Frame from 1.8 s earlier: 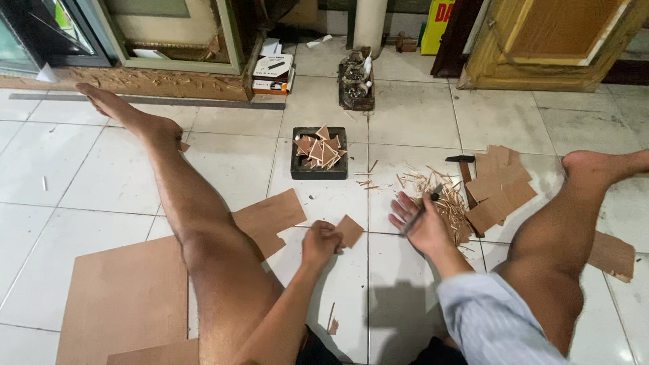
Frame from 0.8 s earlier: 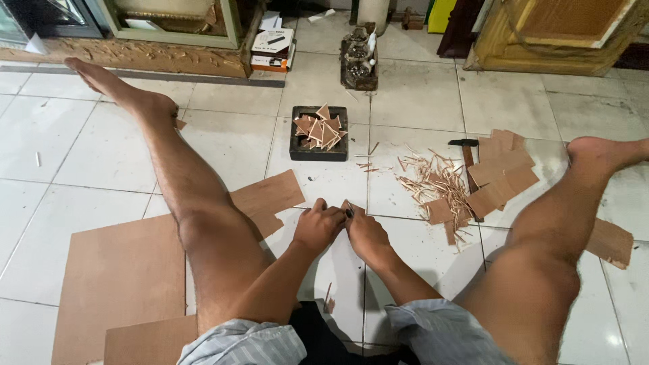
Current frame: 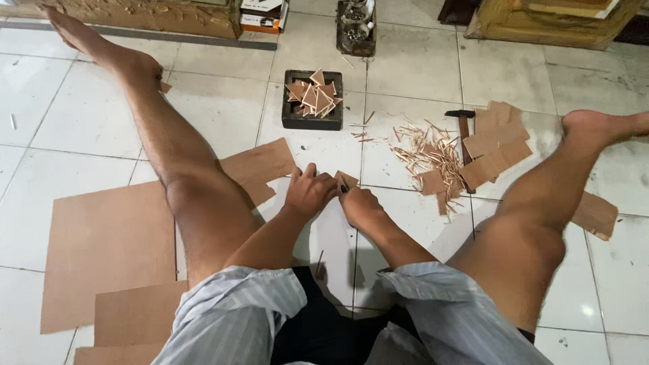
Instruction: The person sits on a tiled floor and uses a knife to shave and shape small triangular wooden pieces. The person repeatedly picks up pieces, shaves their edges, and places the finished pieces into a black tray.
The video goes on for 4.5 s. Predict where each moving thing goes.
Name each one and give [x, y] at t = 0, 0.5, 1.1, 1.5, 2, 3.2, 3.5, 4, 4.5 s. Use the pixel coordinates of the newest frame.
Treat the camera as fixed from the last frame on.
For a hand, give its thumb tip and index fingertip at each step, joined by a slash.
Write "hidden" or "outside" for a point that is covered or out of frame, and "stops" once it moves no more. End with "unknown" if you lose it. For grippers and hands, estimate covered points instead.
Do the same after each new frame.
utility knife: [344, 188] [354, 211] [360, 173] [344, 177] [339, 176] [377, 172] [391, 172] [400, 175] [355, 204]
small plywood triangle: hidden hidden hidden hidden hidden hidden [369, 183] [389, 192] [390, 196]
left hand: [337, 192]/[331, 189] [337, 188]/[331, 187] [331, 176]/[333, 163] [336, 189]/[334, 187] [336, 186]/[335, 182] [346, 186]/[345, 182] [348, 182]/[348, 184] [346, 186]/[341, 184] [342, 188]/[337, 190]
right hand: [348, 197]/[351, 202] [356, 222]/[361, 228] [365, 181]/[363, 184] [341, 178]/[348, 180] [337, 173]/[341, 177] [363, 184]/[367, 189] [368, 182]/[372, 186] [395, 181]/[398, 183] [361, 212]/[363, 215]

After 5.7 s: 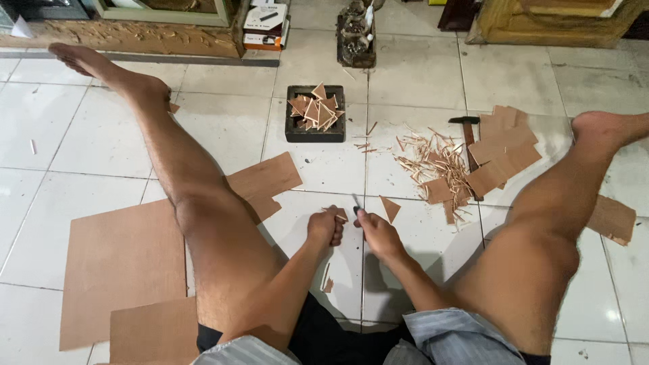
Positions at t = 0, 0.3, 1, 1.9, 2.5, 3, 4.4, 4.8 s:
utility knife: [358, 211] [360, 234] [357, 229] [356, 224] [377, 205] [365, 215] [362, 228] [357, 224]
small plywood piece: [340, 215] [339, 215] [341, 215] [342, 218] [355, 217] [340, 210] stops
left hand: [334, 209]/[343, 222] [334, 210]/[341, 222] [336, 211]/[343, 222] [338, 212]/[342, 223] [354, 207]/[356, 223] [329, 207]/[335, 212] [343, 209]/[350, 220] [340, 206]/[347, 216]
right hand: [358, 208]/[359, 227] [361, 230]/[371, 245] [359, 228]/[369, 243] [356, 222]/[367, 243] [363, 219]/[368, 224] [361, 233]/[362, 228] [363, 224]/[373, 241] [358, 221]/[369, 242]

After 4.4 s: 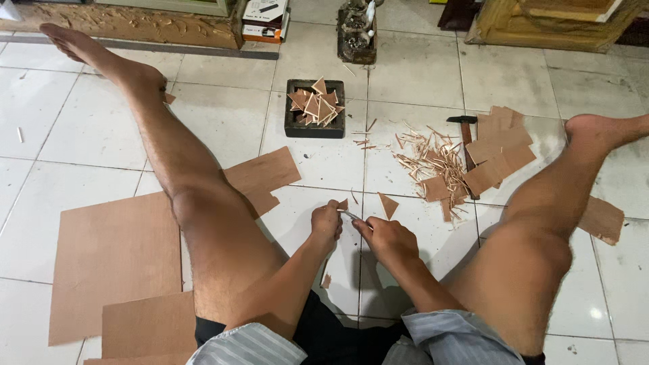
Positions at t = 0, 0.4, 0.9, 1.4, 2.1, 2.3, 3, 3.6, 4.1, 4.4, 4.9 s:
utility knife: [358, 221] [353, 217] [347, 208] [342, 200] [341, 195] [349, 192] [358, 188] [374, 130] [397, 192] [381, 191] [353, 202]
small plywood piece: [342, 206] [339, 203] [336, 199] [332, 197] [330, 198] [331, 197] [342, 192] [309, 109] stops
small plywood triangle: [387, 205] [387, 205] [387, 205] [387, 205] [387, 205] [387, 205] [387, 205] [387, 205] [388, 205] [360, 202] [340, 209]
left hand: [338, 203]/[345, 214] [335, 200]/[343, 210] [331, 197]/[337, 206] [329, 194]/[336, 203] [328, 195]/[335, 202] [327, 195]/[336, 202] [334, 182]/[343, 198] [297, 182]/[323, 194] [335, 183]/[340, 198] [368, 197]/[362, 201] [337, 199]/[344, 213]
right hand: [359, 217]/[369, 234] [354, 215]/[364, 235] [347, 206]/[358, 223] [347, 198]/[354, 224] [341, 191]/[356, 210] [349, 190]/[359, 209] [344, 189]/[343, 206] [359, 142]/[368, 148] [380, 204]/[396, 207] [368, 195]/[365, 206] [346, 206]/[346, 221]

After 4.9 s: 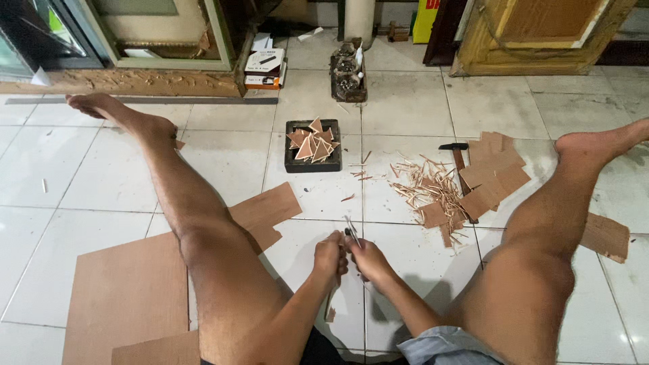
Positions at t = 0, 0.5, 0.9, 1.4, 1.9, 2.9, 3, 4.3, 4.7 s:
utility knife: [353, 234] [352, 257] [350, 258] [344, 247] [383, 221] [368, 232] [363, 230] [352, 253] [347, 247]
small plywood triangle: [341, 241] [335, 243] [336, 244] [334, 244] [356, 233] [341, 229] [342, 231] [338, 243] [339, 240]
left hand: [337, 231]/[345, 245] [330, 236]/[337, 251] [330, 238]/[341, 252] [329, 239]/[338, 250] [363, 225]/[362, 245] [348, 227]/[345, 232] [344, 228]/[345, 238] [336, 237]/[339, 248] [336, 237]/[339, 247]
right hand: [346, 238]/[347, 253] [348, 253]/[362, 269] [345, 255]/[360, 269] [343, 245]/[358, 258] [365, 231]/[367, 238] [353, 234]/[357, 245] [349, 235]/[354, 247] [350, 250]/[362, 265] [347, 243]/[358, 265]

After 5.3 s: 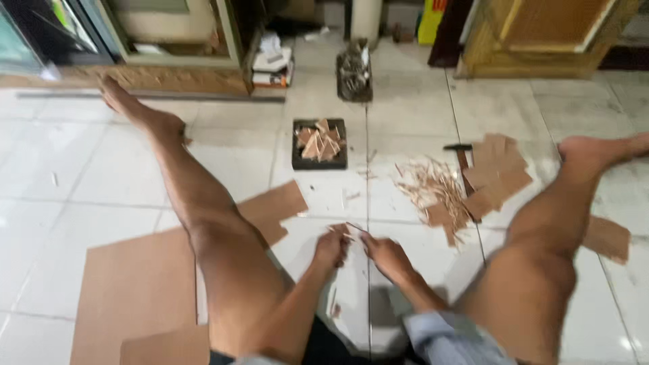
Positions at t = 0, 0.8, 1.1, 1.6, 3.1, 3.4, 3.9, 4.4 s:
utility knife: [360, 233] [402, 214] [383, 216] [370, 138] [335, 108] [330, 111] [328, 134] [348, 124]
small plywood triangle: [342, 231] [348, 214] [347, 210] [349, 134] [330, 119] [318, 126] hidden hidden
black square tray: [319, 145] [319, 145] [319, 145] [316, 144] [313, 146] [313, 146] [310, 143] [308, 138]
left hand: [343, 230]/[347, 242] [345, 213]/[357, 228] [345, 211]/[350, 230] [321, 170]/[297, 148] [285, 156]/[286, 155] [282, 167]/[280, 164] [287, 138]/[291, 132] [304, 150]/[289, 127]
right hand: [361, 225]/[365, 252] [386, 221]/[392, 235] [364, 219]/[370, 227] [359, 140]/[362, 149] [331, 120]/[337, 121] [320, 130]/[332, 127] [322, 144]/[328, 142] [339, 127]/[339, 124]

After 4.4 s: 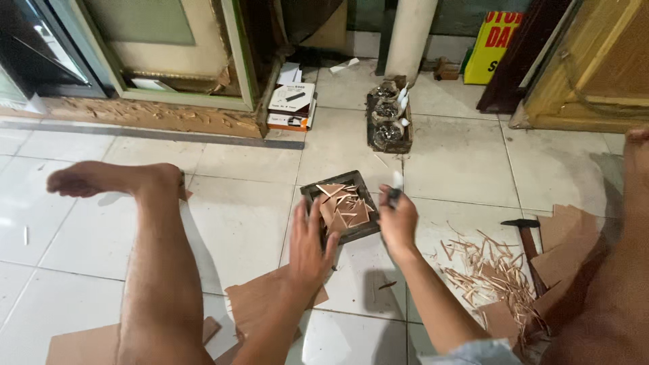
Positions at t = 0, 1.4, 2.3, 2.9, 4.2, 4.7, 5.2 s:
utility knife: [393, 194] [592, 310] [426, 341] [431, 331] [394, 322] [391, 322] [396, 337]
small plywood square: hidden hidden outside [391, 320] [389, 317] [393, 315] [394, 322]
long plywood strip: hidden [620, 278] [543, 273] stops
left hand: [337, 230]/[318, 197] outside [402, 363]/[410, 354] [362, 342]/[372, 323] [384, 339]/[381, 337] [381, 335]/[378, 333] [382, 333]/[375, 329]
right hand: [382, 198]/[380, 191] [556, 315]/[611, 306] [412, 352]/[409, 344] [418, 337]/[413, 336] [391, 325]/[404, 325] [390, 328]/[402, 325] [397, 347]/[405, 361]

